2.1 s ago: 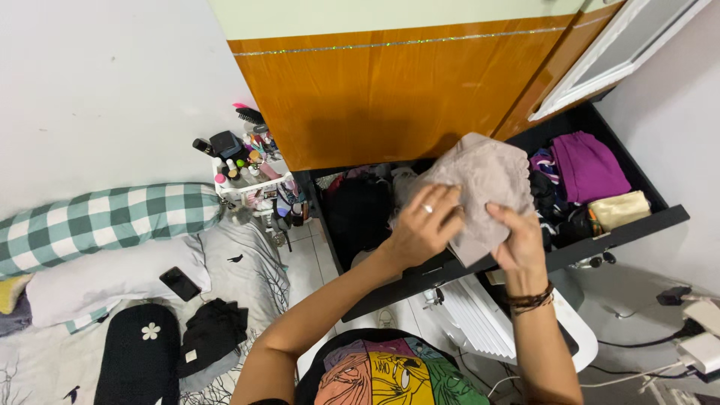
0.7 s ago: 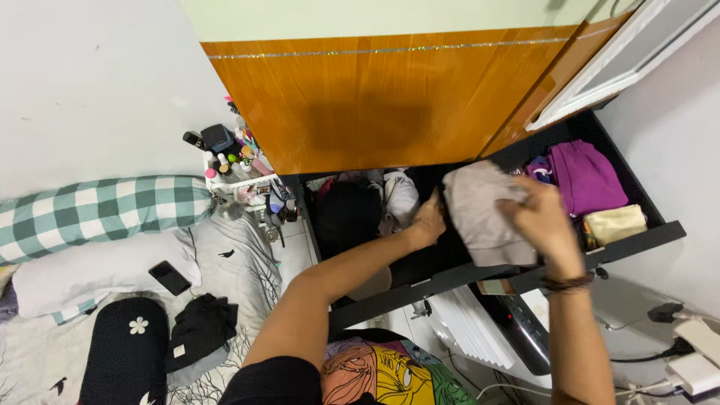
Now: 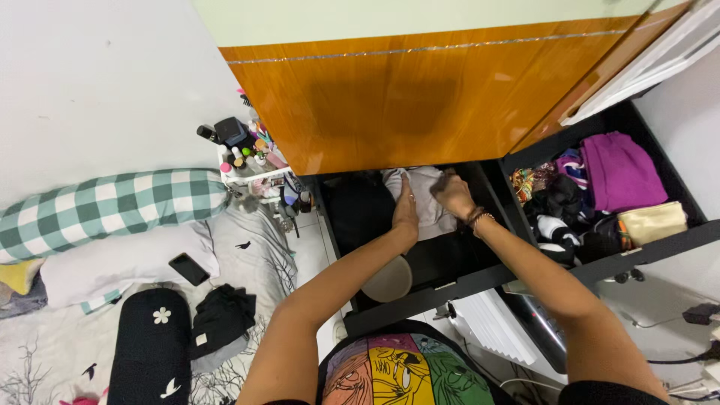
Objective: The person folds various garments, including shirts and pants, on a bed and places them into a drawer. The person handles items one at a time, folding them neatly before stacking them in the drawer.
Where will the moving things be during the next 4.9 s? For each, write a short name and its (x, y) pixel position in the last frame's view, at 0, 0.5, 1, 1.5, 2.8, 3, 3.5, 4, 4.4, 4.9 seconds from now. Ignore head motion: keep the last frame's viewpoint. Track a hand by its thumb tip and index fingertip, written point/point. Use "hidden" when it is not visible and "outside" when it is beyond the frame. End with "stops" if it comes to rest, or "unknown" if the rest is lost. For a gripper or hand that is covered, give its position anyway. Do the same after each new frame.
taupe folded bra: (428, 202) (427, 199) (430, 191) (428, 204) (434, 188) (440, 187) (442, 180) (447, 181) (447, 192) (430, 229)
round beige bra pad: (388, 279) (388, 279) (388, 279) (388, 279) (424, 272) (440, 246) (444, 229) hidden hidden hidden
left hand: (394, 252)/(410, 215) (396, 246)/(413, 214) (400, 234)/(412, 222) (400, 223)/(414, 214) (426, 215)/(449, 193) (430, 196)/(439, 172) (426, 188)/(430, 163) (429, 187)/(434, 162) (433, 207)/(444, 181) (378, 215)/(365, 193)
right hand: (434, 191)/(443, 182) (441, 222)/(427, 187) (436, 249)/(429, 237) (414, 275)/(409, 271) (426, 269)/(431, 267) (447, 254)/(451, 250) (456, 220)/(450, 204) (434, 224)/(429, 221) (433, 252)/(433, 236) (410, 221)/(415, 218)

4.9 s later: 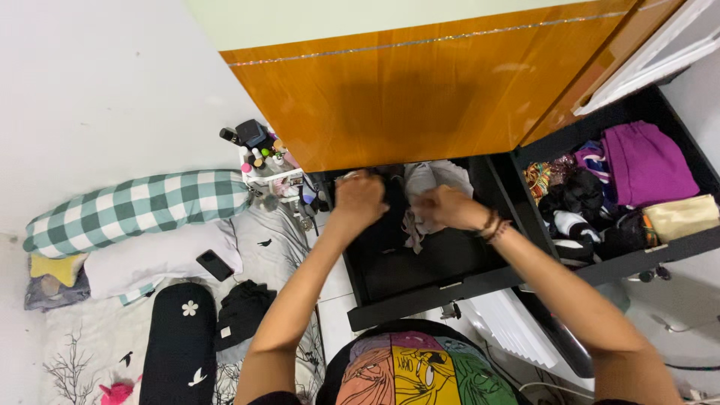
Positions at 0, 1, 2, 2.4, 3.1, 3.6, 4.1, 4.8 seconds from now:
black folded bra: (377, 219) (473, 185) (328, 210) (337, 213) (347, 223) (417, 202) (458, 186) (415, 190)
white folded bra: (420, 180) (420, 180) (444, 190) (448, 180) (445, 173) (447, 184) stops
left hand: (387, 212)/(374, 190) (403, 214)/(381, 176) (317, 217)/(306, 197) (327, 218)/(319, 199) (335, 227)/(324, 207) (422, 214)/(407, 190) (419, 237)/(424, 231) (387, 243)/(407, 222)
right hand: (419, 217)/(425, 215) (498, 173)/(503, 158) (451, 187)/(463, 161) (458, 187)/(445, 161) (446, 196)/(417, 172) (427, 249)/(417, 178) (463, 202)/(472, 165) (426, 211)/(437, 175)

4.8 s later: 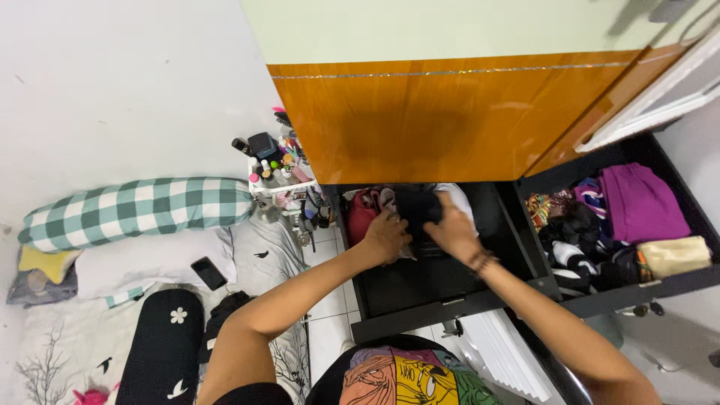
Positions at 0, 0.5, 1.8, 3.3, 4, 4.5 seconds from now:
left hand: (389, 259)/(410, 239) (390, 257)/(396, 241) (280, 332)/(269, 328) outside outside outside
right hand: (429, 230)/(442, 196) (404, 233)/(409, 198) (253, 352)/(231, 326) outside outside outside

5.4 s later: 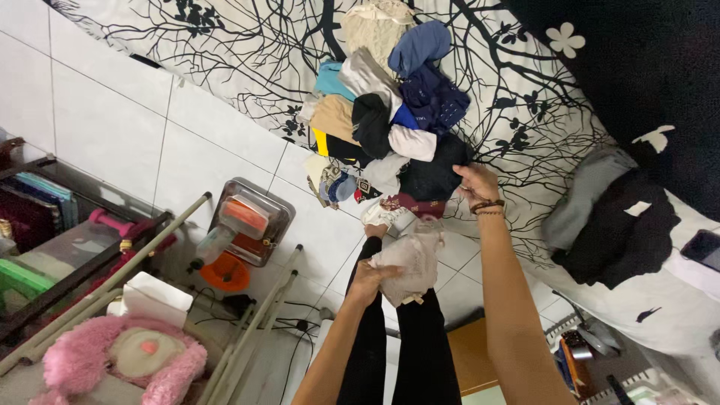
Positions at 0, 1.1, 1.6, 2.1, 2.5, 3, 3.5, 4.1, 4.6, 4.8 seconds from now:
pale pink folded bra: (408, 266) (422, 218) (351, 228) (351, 257) (438, 395) outside outside outside outside outside
black lace bra: (434, 169) (438, 182) (375, 200) (375, 220) (515, 394) outside outside outside outside outside
navy folded bra: (434, 98) (434, 98) (426, 97) (519, 129) outside hidden outside outside outside outside
left hand: (402, 270)/(399, 262) (415, 225)/(406, 192) (341, 235)/(349, 226) (335, 252)/(346, 245) (458, 397)/(478, 396) outside outside outside outside outside
right hand: (454, 167)/(466, 167) (441, 218)/(444, 186) (431, 117)/(450, 74) (510, 146)/(523, 126) outside outside outside outside outside outside

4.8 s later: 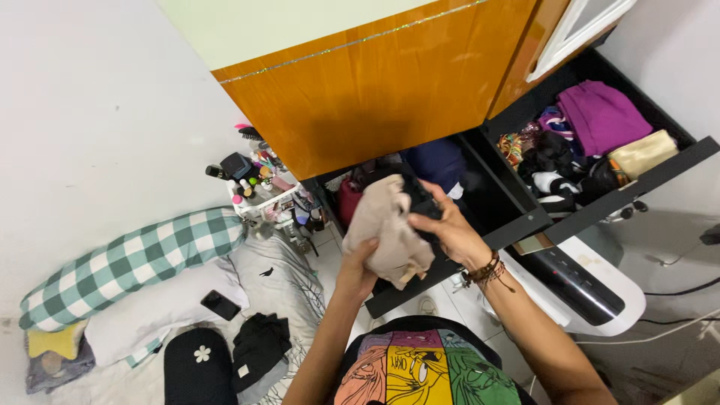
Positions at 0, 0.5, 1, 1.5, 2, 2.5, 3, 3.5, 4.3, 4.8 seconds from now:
pale pink folded bra: (387, 231) (424, 208) (362, 185) (438, 164) (488, 163) (479, 165) (448, 154) (428, 160) (406, 165) (414, 158)
black lace bra: (420, 200) (468, 186) (442, 203) (441, 208) (438, 213) stops
left hand: (371, 242)/(374, 223) (401, 217)/(399, 207) (357, 199)/(348, 186) (384, 242)/(384, 196) (367, 234)/(367, 227) (413, 226)/(424, 192) (403, 230)/(412, 199) (396, 233)/(414, 194) (393, 235)/(399, 211) (415, 186)/(417, 159)
right hand: (414, 218)/(417, 182) (450, 206)/(466, 171) (446, 206)/(459, 161) (440, 181)/(444, 167) (483, 172)/(493, 160) (479, 172)/(489, 164) (438, 164)/(452, 148) (415, 171)/(426, 160) (412, 190)/(417, 176) (412, 202)/(419, 176)

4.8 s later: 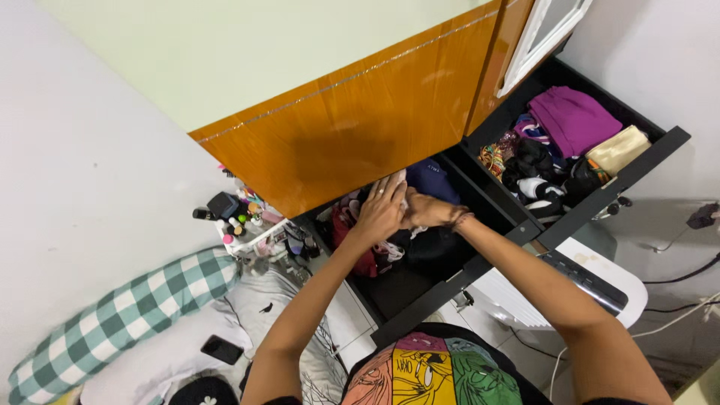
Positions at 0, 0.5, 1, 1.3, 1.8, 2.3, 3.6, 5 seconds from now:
pale pink folded bra: (399, 186) (415, 205) (399, 193) stops
black lace bra: (431, 250) (438, 240) (427, 246) (425, 246) (431, 257) (433, 246) (342, 225) (334, 209)
left hand: (404, 209)/(402, 181) (418, 202)/(404, 179) (418, 236)/(409, 187) (413, 245)/(412, 198) (442, 206)/(437, 177) (434, 191)/(421, 161) (381, 263)/(351, 228) (369, 247)/(353, 228)
right hand: (403, 223)/(406, 197) (447, 247)/(455, 224) (440, 258)/(449, 215) (438, 261)/(439, 234) (431, 251)/(435, 226) (443, 243)/(446, 213) (380, 234)/(391, 219) (354, 201)/(358, 202)

